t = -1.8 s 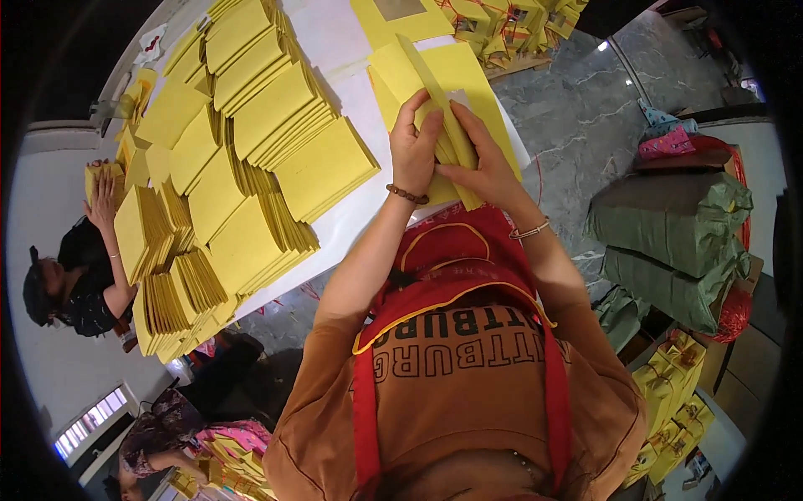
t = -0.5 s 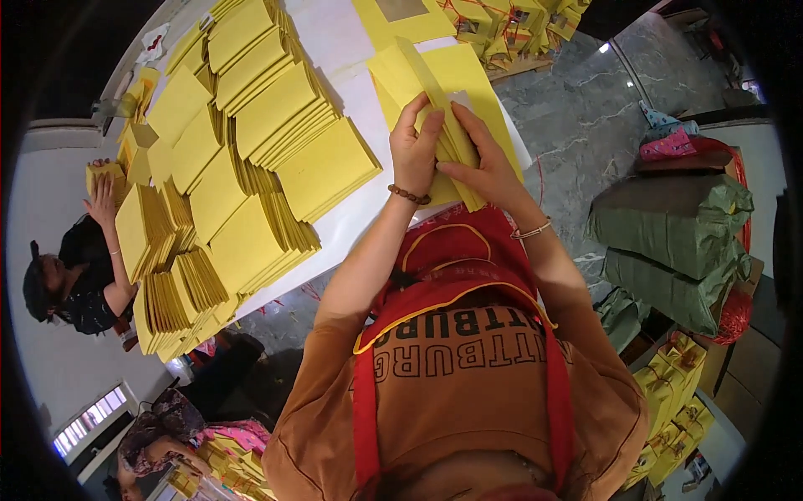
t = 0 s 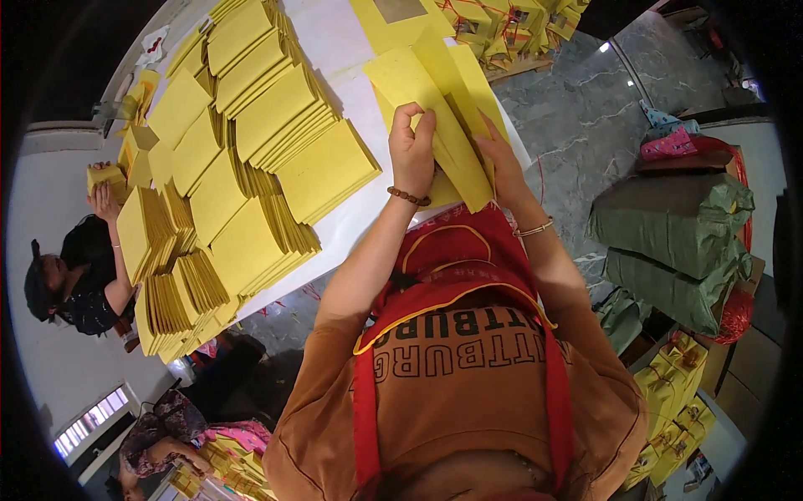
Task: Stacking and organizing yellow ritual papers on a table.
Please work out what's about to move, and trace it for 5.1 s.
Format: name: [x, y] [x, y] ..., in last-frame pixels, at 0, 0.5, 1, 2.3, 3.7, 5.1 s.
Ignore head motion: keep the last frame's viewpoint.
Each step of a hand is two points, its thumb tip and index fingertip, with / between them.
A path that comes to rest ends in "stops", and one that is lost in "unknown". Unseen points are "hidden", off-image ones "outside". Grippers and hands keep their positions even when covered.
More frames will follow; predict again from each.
batch of yellow ritual papers: [437, 115] [431, 116] [433, 116] [483, 87] [458, 151] [446, 149]
left hand: [429, 114]/[430, 107] [437, 114]/[430, 94] [437, 117]/[437, 107] [341, 112]/[314, 82] [416, 172]/[415, 164] [403, 169]/[383, 154]
right hand: [472, 137]/[461, 111] [450, 159]/[455, 111] [453, 154]/[458, 108] [530, 105]/[514, 85] [499, 151]/[493, 144] [490, 156]/[494, 129]

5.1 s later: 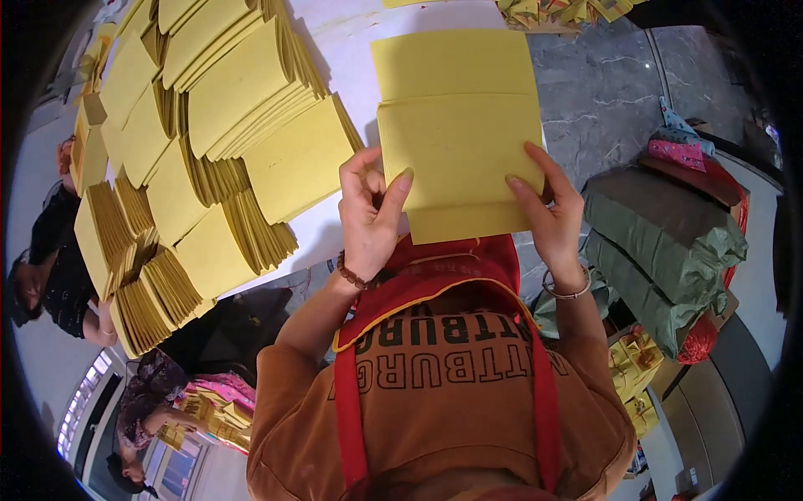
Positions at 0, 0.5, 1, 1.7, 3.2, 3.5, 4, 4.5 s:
batch of yellow ritual papers: [462, 163] [463, 159] [463, 160] [462, 161] [466, 148] [466, 152] [473, 169] [306, 163]
left hand: [403, 180]/[380, 154] [401, 175]/[383, 146] [402, 173]/[400, 161] [499, 189]/[509, 135] [475, 175]/[472, 114] [465, 187]/[467, 126] [477, 164]/[497, 130] [304, 189]/[310, 152]
right hand: [513, 183]/[527, 149] [514, 172]/[526, 140] [513, 173]/[523, 141] [509, 175]/[520, 140] [452, 151]/[473, 98] [444, 157]/[472, 99] [529, 128]/[538, 72] [557, 126]/[553, 95]

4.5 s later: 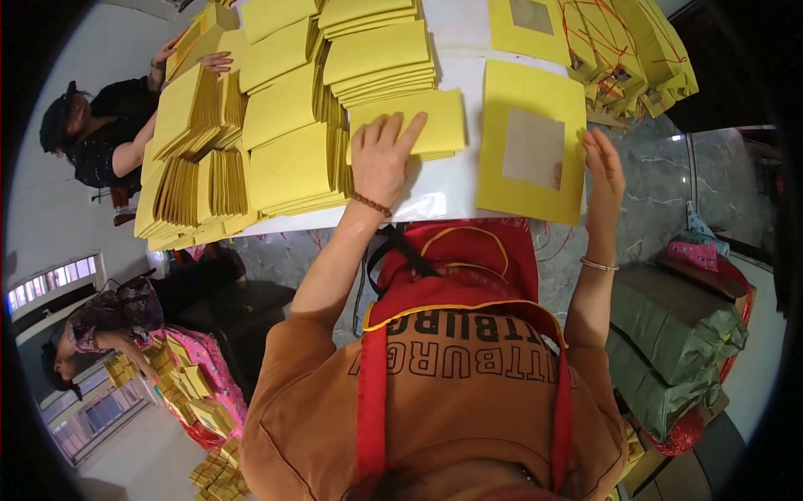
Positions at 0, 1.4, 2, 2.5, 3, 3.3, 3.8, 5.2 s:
batch of yellow ritual papers: [532, 144] [532, 144] [556, 138] [546, 135] [541, 139] [541, 138] [541, 136] [550, 139]
left hand: [398, 144]/[420, 114] [504, 143]/[517, 124] [540, 141]/[541, 135] [539, 138]/[539, 137] [533, 133]/[537, 134] [534, 130]/[537, 132] [535, 127]/[536, 128] [534, 111]/[543, 109]
right hand: [596, 149]/[596, 132] [574, 189]/[581, 173] [555, 190]/[570, 164] [535, 191]/[559, 163] [562, 170]/[588, 148] [551, 147]/[557, 132] [522, 164]/[560, 127] [522, 165]/[559, 130]

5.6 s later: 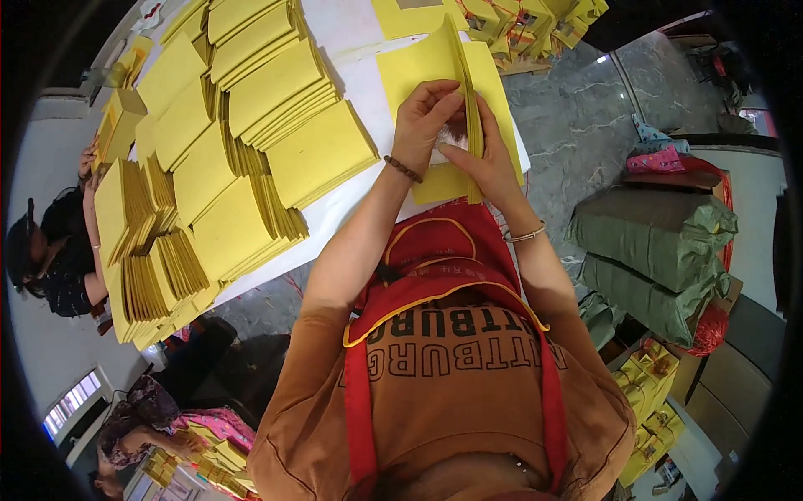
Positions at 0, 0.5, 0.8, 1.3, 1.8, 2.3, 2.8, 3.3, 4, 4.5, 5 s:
left hand: [455, 98]/[456, 85] [461, 101]/[459, 87] [460, 104]/[460, 92] [452, 105]/[436, 77] [470, 109]/[462, 85] [460, 105]/[458, 96] [453, 108]/[455, 87] [465, 106]/[460, 86] [456, 104]/[455, 82] [462, 108]/[461, 89] [451, 101]/[450, 86]
right hand: [445, 148]/[473, 95] [445, 151]/[473, 95] [445, 151]/[475, 97] [446, 151]/[474, 99] [446, 154]/[474, 100] [476, 132]/[479, 100] [457, 139]/[476, 100] [463, 140]/[478, 100] [465, 137]/[477, 100] stops

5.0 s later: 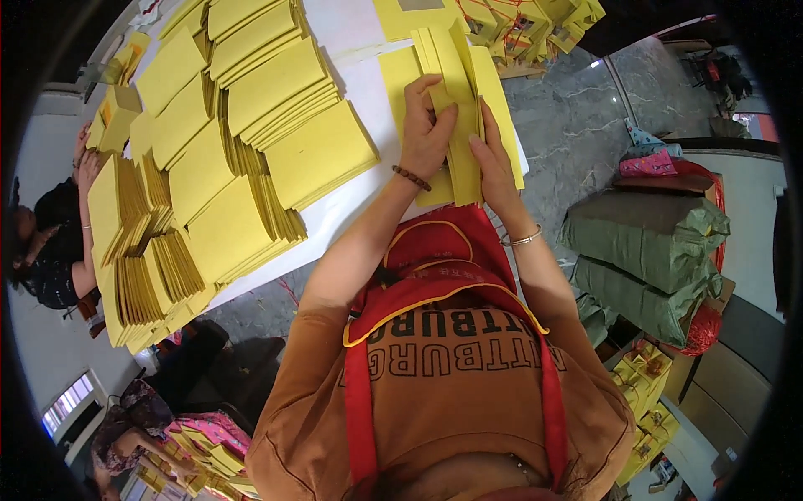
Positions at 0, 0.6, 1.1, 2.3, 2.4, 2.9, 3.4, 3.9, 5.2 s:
left hand: [455, 104]/[454, 89] [466, 110]/[465, 90] [455, 108]/[451, 102] [470, 114]/[465, 90] [470, 115]/[465, 91] [467, 110]/[464, 92] [452, 102]/[452, 93] [468, 110]/[463, 90] [469, 111]/[466, 91]
right hand: [470, 137]/[480, 103] [468, 141]/[480, 104] [478, 136]/[481, 104] [470, 137]/[480, 103] [471, 137]/[480, 103] [473, 138]/[481, 104] [469, 139]/[480, 103] [456, 151]/[479, 104] [484, 134]/[484, 104]

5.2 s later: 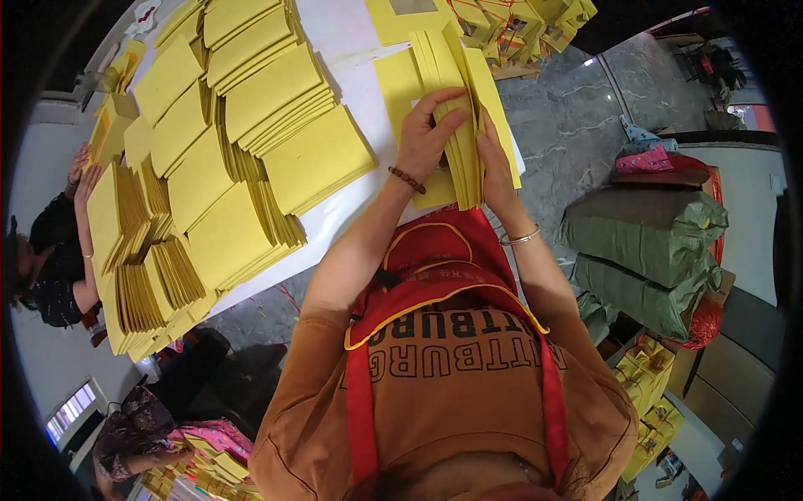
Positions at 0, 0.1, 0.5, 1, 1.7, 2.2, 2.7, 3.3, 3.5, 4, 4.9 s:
left hand: [464, 113]/[461, 93] [464, 113]/[462, 94] [461, 115]/[459, 103] [448, 111]/[451, 104] [466, 114]/[459, 91] [460, 112]/[456, 99] [435, 111]/[424, 85] [446, 123]/[442, 93] [445, 122]/[437, 87] [428, 98]/[418, 73] [373, 109]/[368, 82]
right hand: [480, 136]/[479, 105] [481, 136]/[480, 106] [478, 135]/[481, 104] [478, 136]/[479, 106] [469, 141]/[476, 105] [473, 137]/[475, 105] [462, 139]/[465, 109] [490, 124]/[514, 86] [458, 129]/[467, 94] [477, 107]/[455, 106] [493, 126]/[476, 102]

